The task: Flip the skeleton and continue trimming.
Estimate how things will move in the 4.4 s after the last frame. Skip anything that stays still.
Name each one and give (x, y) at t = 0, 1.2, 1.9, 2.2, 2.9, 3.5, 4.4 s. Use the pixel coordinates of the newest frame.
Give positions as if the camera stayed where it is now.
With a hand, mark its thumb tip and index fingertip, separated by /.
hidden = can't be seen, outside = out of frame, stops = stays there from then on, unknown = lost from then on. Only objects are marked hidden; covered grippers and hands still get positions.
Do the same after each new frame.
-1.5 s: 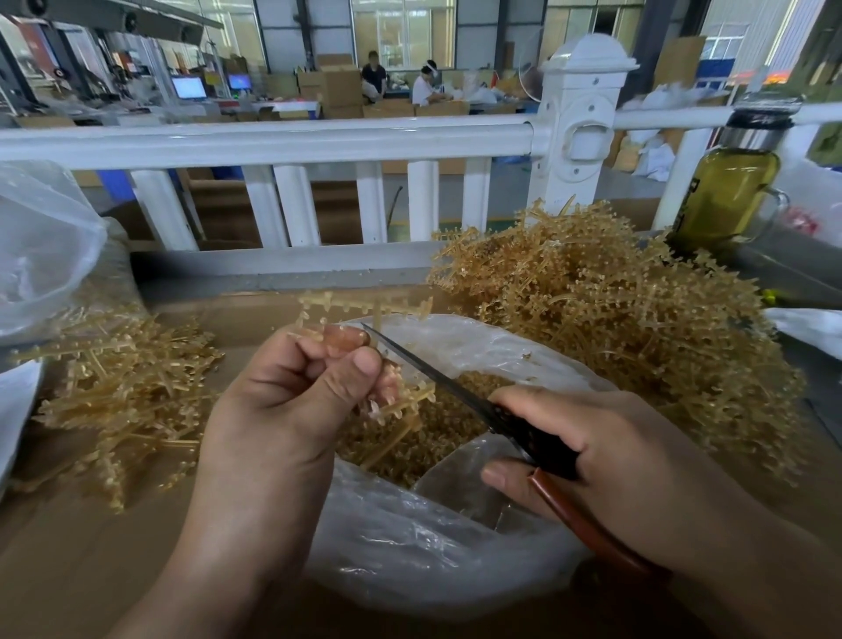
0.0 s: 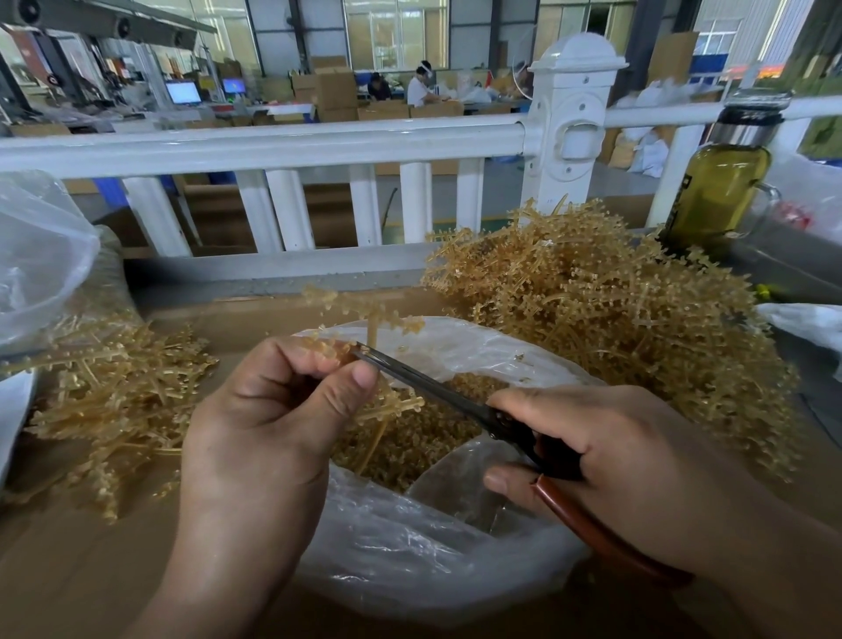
amber branched plastic skeleton: (368, 364) (370, 374) (377, 373) (382, 378) (410, 402) stops
left hand: (378, 379)/(339, 376) (369, 382)/(344, 381) (347, 359)/(361, 380) (344, 354)/(364, 384) (383, 378)/(386, 396) (393, 375)/(395, 403) (389, 383)/(393, 403)
right hand: (490, 478)/(493, 426) (487, 470)/(525, 462) (476, 481)/(492, 443) (479, 479)/(488, 413) (476, 472)/(489, 427) (475, 465)/(484, 434) (473, 463)/(501, 462)

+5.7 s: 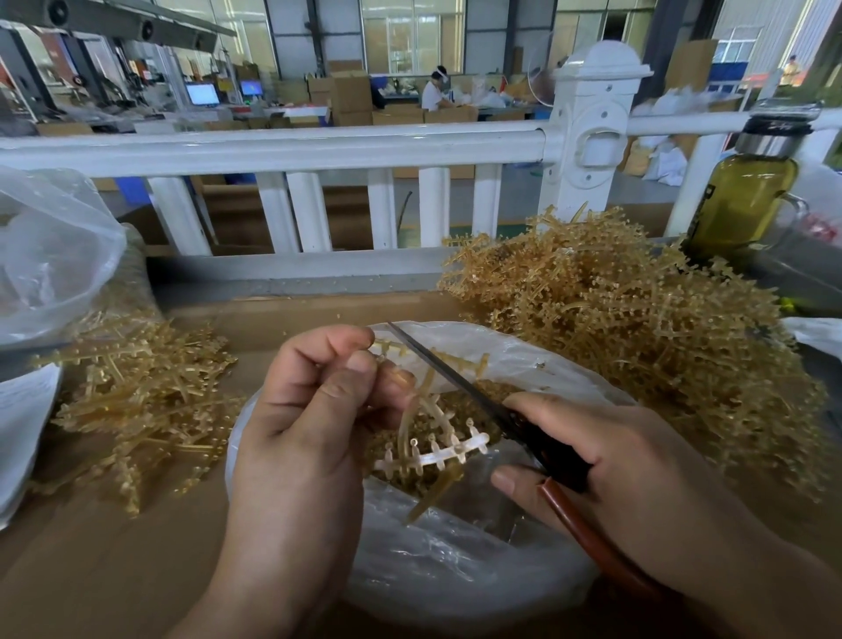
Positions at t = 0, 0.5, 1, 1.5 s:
red-handled scissors: (521, 431) (544, 393) (541, 390) (567, 376)
amber branched plastic skeleton: (424, 411) (445, 411) (464, 411) (482, 401)
left hand: (359, 366)/(375, 351) (369, 369)/(392, 396) (435, 372)/(418, 389) (531, 466)/(448, 361)
right hand: (498, 476)/(495, 406) (523, 420)/(494, 380) (484, 473)/(484, 381) (516, 465)/(503, 357)

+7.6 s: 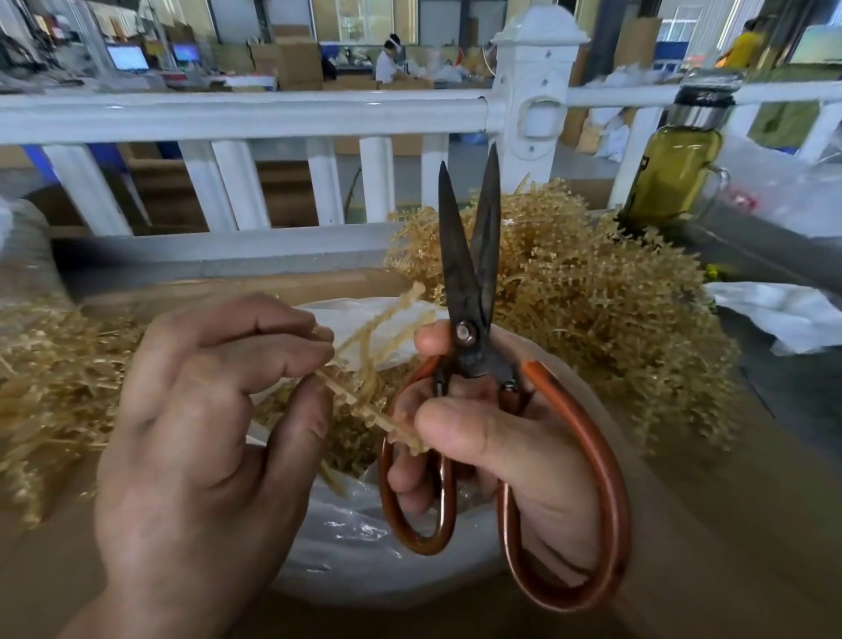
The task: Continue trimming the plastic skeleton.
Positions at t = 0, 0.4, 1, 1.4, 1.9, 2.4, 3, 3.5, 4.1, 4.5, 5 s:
red-handled scissors: (476, 362) (502, 348) (542, 326) (489, 351) (487, 356) (484, 357) (442, 415) (424, 426) (436, 420) stops
amber branched plastic skeleton: (371, 375) (387, 357) (412, 328) (367, 327) (362, 317) (361, 313) (190, 283) (228, 273) (240, 271) stops

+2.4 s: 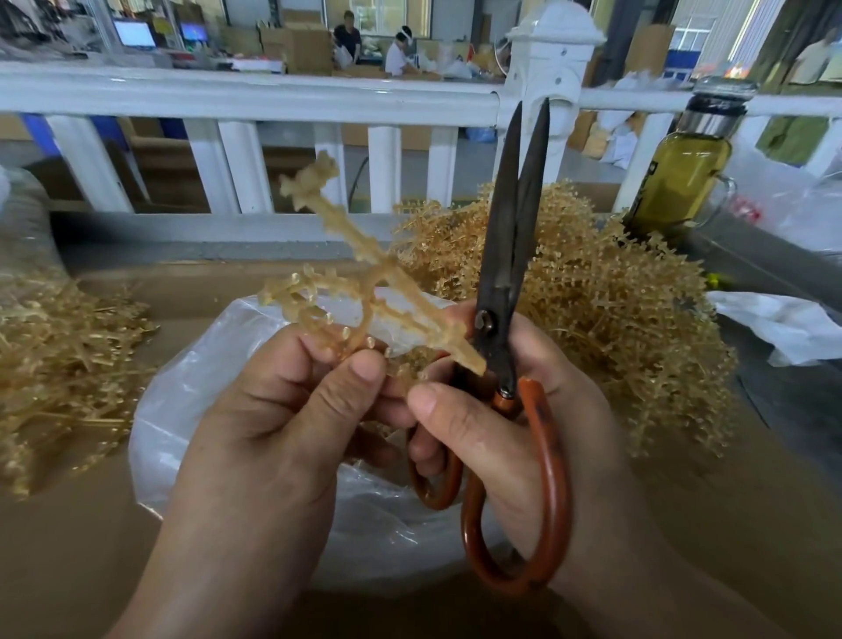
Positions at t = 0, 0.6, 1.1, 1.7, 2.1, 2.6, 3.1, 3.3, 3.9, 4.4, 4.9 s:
red-handled scissors: (491, 348) (444, 405) (426, 414) (438, 410) (436, 409) (439, 409) (440, 406) (445, 402) (466, 403) stops
amber branched plastic skeleton: (368, 296) (194, 258) (233, 250) (246, 248) (237, 248) (242, 249) (247, 248) (247, 245) (280, 260) stops
left hand: (392, 357)/(375, 374) (263, 312)/(256, 320) (284, 324)/(287, 327) (308, 324)/(300, 327) (281, 300)/(301, 330) (272, 315)/(308, 339) (278, 307)/(302, 338) (284, 315)/(300, 328) (306, 335)/(318, 336) (303, 330)/(316, 337) (299, 333)/(313, 342)
right hand: (410, 392)/(431, 330) (404, 476)/(413, 380) (386, 493)/(399, 403) (400, 473)/(418, 400) (394, 461)/(425, 411) (402, 465)/(433, 414) (405, 457)/(435, 421) (410, 457)/(426, 411) (438, 455)/(452, 419) (438, 447)/(460, 419) (439, 447)/(464, 423)

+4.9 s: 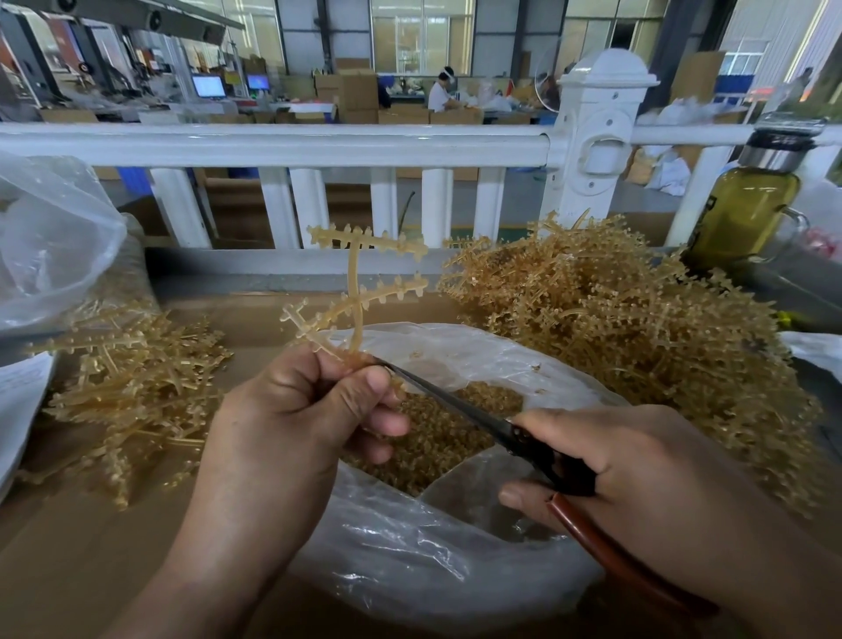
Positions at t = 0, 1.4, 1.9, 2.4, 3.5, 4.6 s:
red-handled scissors: (529, 447) (523, 456) (522, 453) hidden (527, 449) (515, 460)
amber branched plastic skeleton: (357, 308) (386, 311) (375, 305) (411, 328) (394, 320) (382, 317)
left hand: (377, 377)/(385, 383) (374, 357)/(388, 396) (372, 352)/(375, 375) (373, 354)/(381, 373) (362, 348)/(366, 362) (360, 363)/(354, 369)
right hand: (508, 495)/(526, 468) (491, 494)/(510, 463) (490, 510)/(505, 466) unknown

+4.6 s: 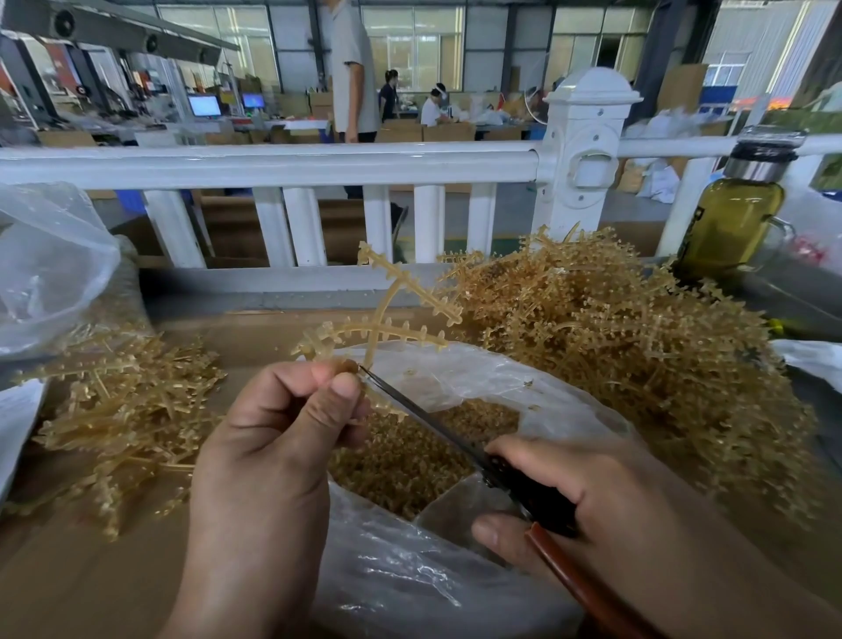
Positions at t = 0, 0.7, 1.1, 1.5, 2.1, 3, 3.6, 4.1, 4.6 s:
red-handled scissors: (510, 481) (515, 476) (511, 474) (513, 475) (505, 479) (491, 476) stops
amber branched plastic skeleton: (375, 339) (389, 344) (384, 346) (386, 349) (380, 368) (423, 388) (433, 395) (440, 394) (433, 393)
left hand: (353, 385)/(347, 392) (364, 387)/(355, 378) (353, 391)/(354, 385) (356, 397)/(358, 393) (345, 369)/(356, 397) (392, 391)/(392, 404) (390, 395)/(402, 421) (398, 403)/(404, 419) (397, 406)/(402, 419)
right hand: (468, 536)/(475, 462) (485, 523)/(489, 477) (485, 518)/(491, 466) (490, 518)/(507, 483) (481, 532)/(500, 486) (454, 559)/(435, 458) (456, 551)/(450, 460) (462, 527)/(457, 453) (461, 520)/(463, 473)

